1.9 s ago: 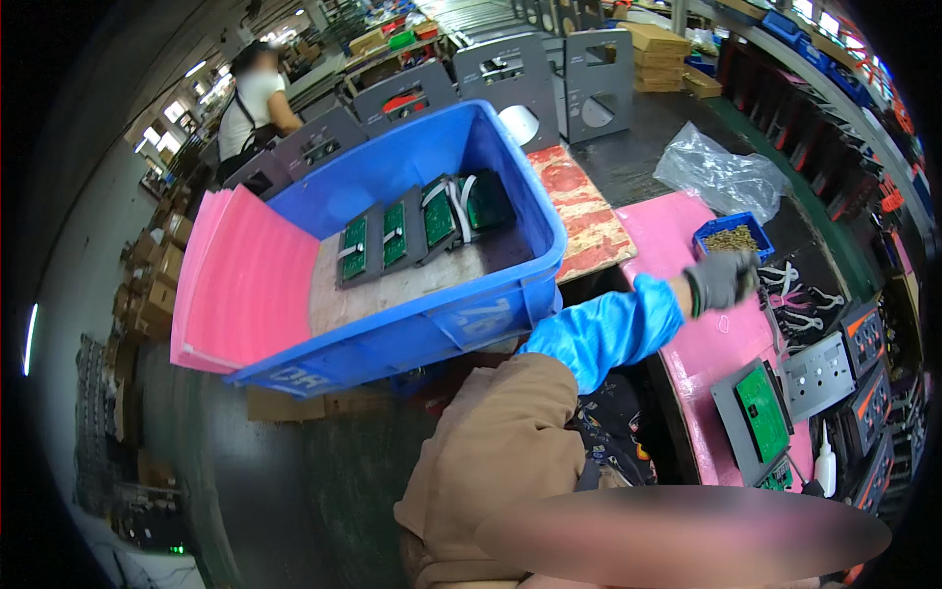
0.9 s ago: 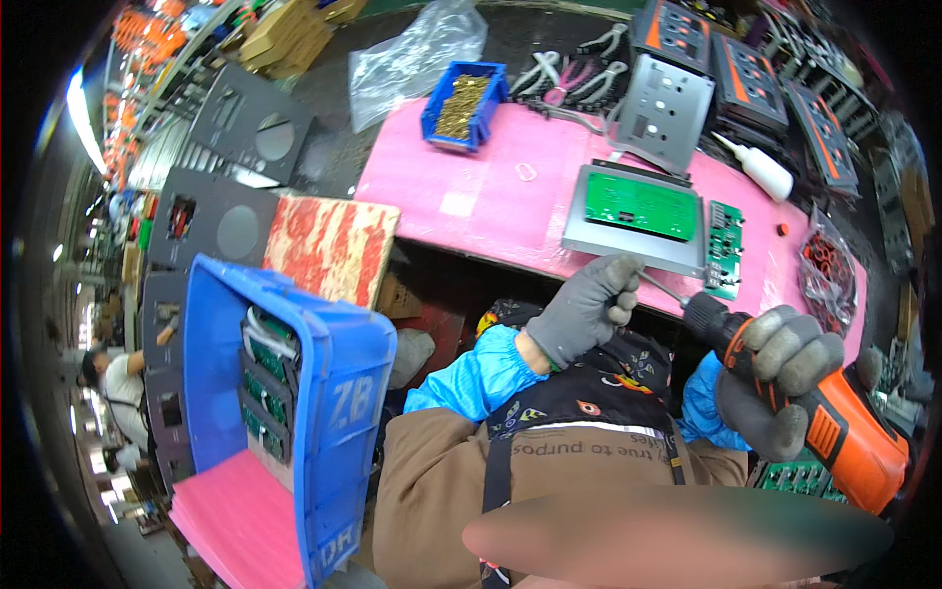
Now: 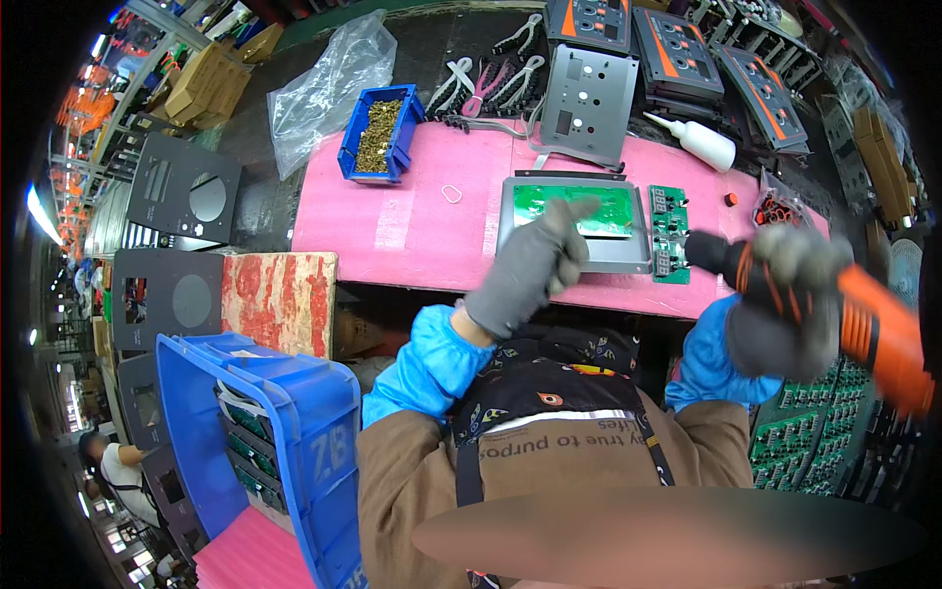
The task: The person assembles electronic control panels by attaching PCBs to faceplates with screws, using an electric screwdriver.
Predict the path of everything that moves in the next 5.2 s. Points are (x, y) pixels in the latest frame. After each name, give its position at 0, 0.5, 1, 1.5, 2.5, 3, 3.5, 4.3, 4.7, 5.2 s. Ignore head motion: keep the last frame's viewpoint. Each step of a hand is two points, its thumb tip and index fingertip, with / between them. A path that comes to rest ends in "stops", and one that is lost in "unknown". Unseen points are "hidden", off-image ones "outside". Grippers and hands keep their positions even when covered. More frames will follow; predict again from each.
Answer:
orange and black electric screwdriver: (824, 302) (773, 184) (747, 155) (738, 157) (804, 194) (760, 140) (710, 90) (793, 183) (785, 186) (700, 102)
left hand: (570, 206)/(592, 219) (569, 166)/(584, 157) (579, 165)/(590, 158) (587, 164)/(599, 167) (572, 135)/(594, 160) (574, 161)/(589, 159) (576, 165)/(589, 165) (555, 133)/(579, 160) (541, 134)/(567, 156) (545, 183)/(556, 175)
right hand: (812, 279)/(840, 201) (729, 178)/(758, 124) (695, 165)/(718, 106) (684, 168)/(695, 116) (776, 162)/(798, 122) (719, 122)/(745, 90) (672, 89)/(676, 73) (780, 164)/(761, 118) (772, 164)/(747, 111) (662, 79)/(669, 56)

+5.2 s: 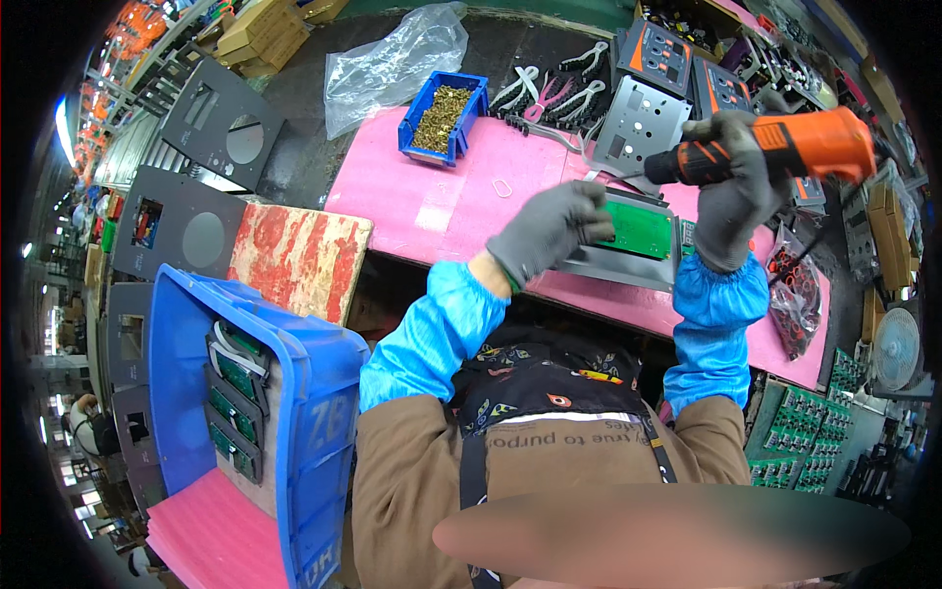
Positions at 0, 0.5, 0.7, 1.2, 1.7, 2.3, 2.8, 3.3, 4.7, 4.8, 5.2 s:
orange and black electric screwdriver: (758, 152) (699, 123) (685, 114) (623, 77) (812, 257) (804, 276) (776, 297) (703, 166) (765, 216) (755, 246) (736, 264)
grey ribbon cable: (555, 135) (555, 135) (555, 135) (555, 135) (555, 135) (555, 135) (555, 135) (555, 135) (555, 135) (555, 135) (588, 148)
left hand: (598, 195)/(607, 191) (631, 224)/(640, 229) (631, 220)/(643, 227) (638, 223)/(643, 230) (606, 190)/(625, 208) (581, 180)/(612, 215) (559, 173)/(596, 214) (576, 195)/(563, 218) (461, 88)/(436, 101) (481, 91)/(452, 95) (566, 149)/(583, 143)
right hand: (734, 126)/(740, 109) (667, 112)/(666, 102) (657, 113)/(653, 106) (588, 98)/(590, 92) (814, 261)/(802, 200) (792, 283)/(841, 187) (757, 330)/(827, 210) (671, 161)/(691, 105) (751, 213)/(757, 201) (737, 247)/(753, 230) (732, 267)/(752, 244)

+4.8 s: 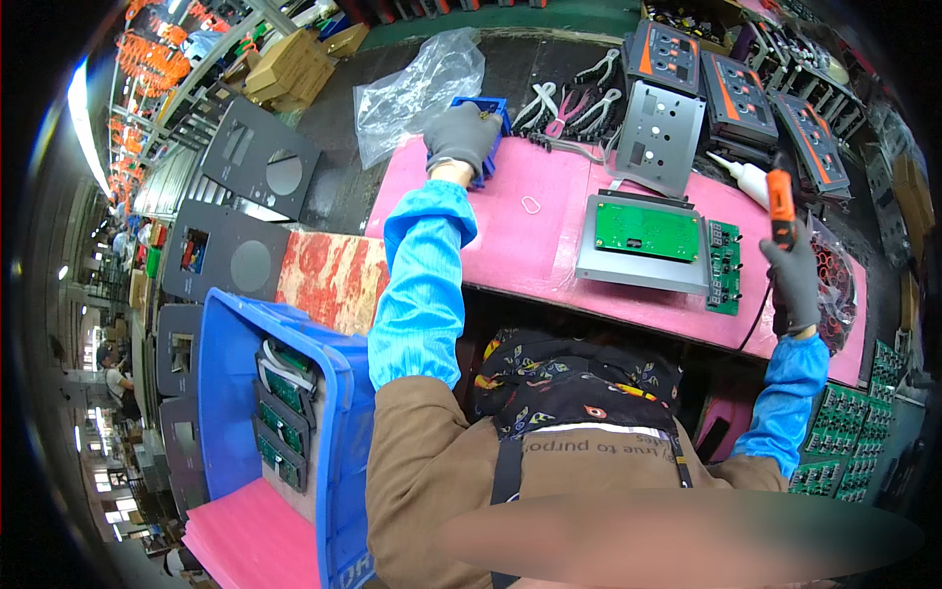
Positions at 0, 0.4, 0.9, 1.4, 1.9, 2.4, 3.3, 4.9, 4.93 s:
orange and black electric screwdriver: (783, 239) (769, 260) (768, 264) stops
grey ribbon cable: (575, 147) (610, 157) (652, 172) (681, 176) (669, 228) hidden hidden (627, 206) (627, 206)
left hand: (501, 113)/(475, 119) (590, 161)/(606, 153) (613, 148)/(618, 142) (662, 168)/(664, 161) (651, 206)/(652, 161) (625, 267)/(636, 202) (628, 259)/(633, 206) (608, 260)/(618, 201) (608, 260)/(618, 200)
right hand: (766, 242)/(780, 222) (766, 263)/(783, 237) (707, 204)/(709, 175) (671, 179)/(664, 150) (660, 211)/(654, 190) (657, 236)/(656, 228) (654, 236)/(656, 226) (760, 201)/(758, 167) (759, 201)/(756, 167)

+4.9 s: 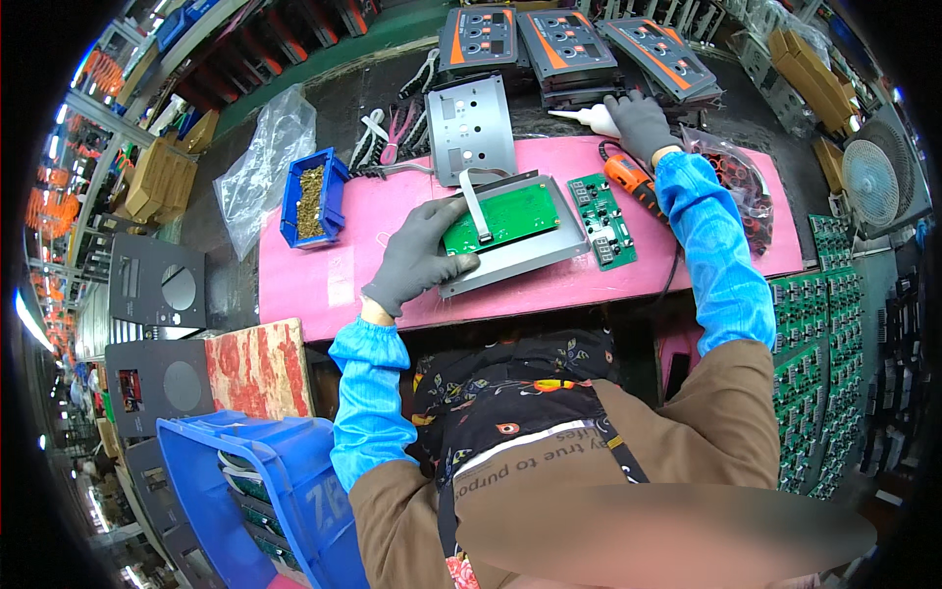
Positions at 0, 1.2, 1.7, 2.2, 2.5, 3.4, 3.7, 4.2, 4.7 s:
grey faceplate with green circuit board: (508, 231) (496, 215) (495, 217) (497, 218) (495, 216) (499, 221) (465, 219) (407, 227) (456, 205)
grey ribbon cable: (474, 206) (476, 180) (476, 180) (476, 180) (474, 181) (471, 188) (435, 202) hidden hidden
white glue bottle: (601, 119) (560, 229) (556, 226) (551, 227) (546, 227) (580, 186) (618, 128) (592, 125) (588, 125)
left hand: (474, 265)/(464, 203) (476, 234)/(467, 201) (477, 234)/(468, 201) (478, 234)/(469, 201) (480, 234)/(470, 201) (473, 242)/(463, 205) (437, 245)/(424, 213) (383, 267)/(426, 234) (519, 274)/(526, 232)
right hand: (626, 136)/(611, 105) (608, 250)/(574, 204) (605, 246)/(566, 203) (604, 248)/(566, 208) (597, 243)/(558, 212) (624, 205)/(594, 157) (645, 147)/(632, 100) (611, 138)/(598, 103) (514, 194)/(494, 183)

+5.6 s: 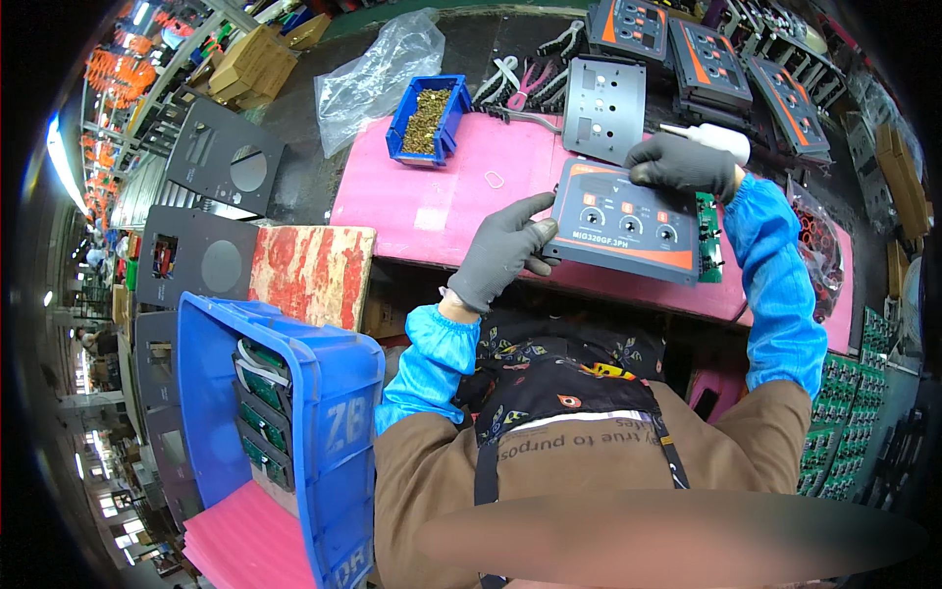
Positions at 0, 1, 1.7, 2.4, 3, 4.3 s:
grey faceplate with green circuit board: (627, 221) (621, 222) (628, 190) (623, 204) (618, 203) (613, 204)
grey ribbon cable: hidden hidden (557, 216) hidden hidden (528, 246)
left hand: (554, 223)/(554, 203) (592, 223)/(591, 213) (594, 172)/(587, 168) (590, 201)/(586, 192) (611, 208)/(624, 201) (558, 175)/(556, 149)
right hand: (634, 179)/(637, 182) (658, 228)/(670, 221) (669, 186)/(673, 182) (669, 212)/(664, 197) (659, 210)/(654, 197) (776, 228)/(780, 220)

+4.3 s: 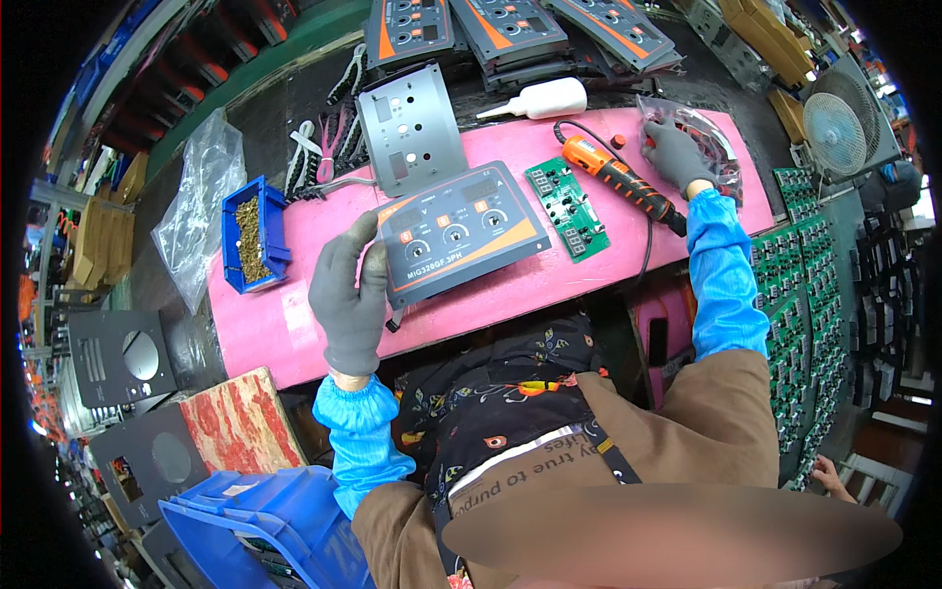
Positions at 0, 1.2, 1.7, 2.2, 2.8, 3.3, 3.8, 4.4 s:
black and orange knob: hidden hidden (551, 188) (510, 212) (498, 234) (505, 206) (495, 212) (500, 214)
small bunch of black and orange knobs: hidden hidden hidden (514, 241) (478, 251) (493, 275) (504, 294) (504, 295)
left hand: (381, 246)/(367, 218) (453, 251)/(448, 217) (474, 192)/(518, 181) (489, 217)/(518, 202) (510, 245)/(488, 209) (503, 272)/(524, 277) (489, 257)/(522, 266) (489, 257)/(524, 269)
right hand: (647, 146)/(648, 136) (651, 163)/(644, 153) (569, 208)/(541, 172) (512, 232)/(470, 176) (511, 238)/(485, 192) (524, 215)/(494, 198) (513, 221)/(491, 212) (516, 224)/(498, 216)

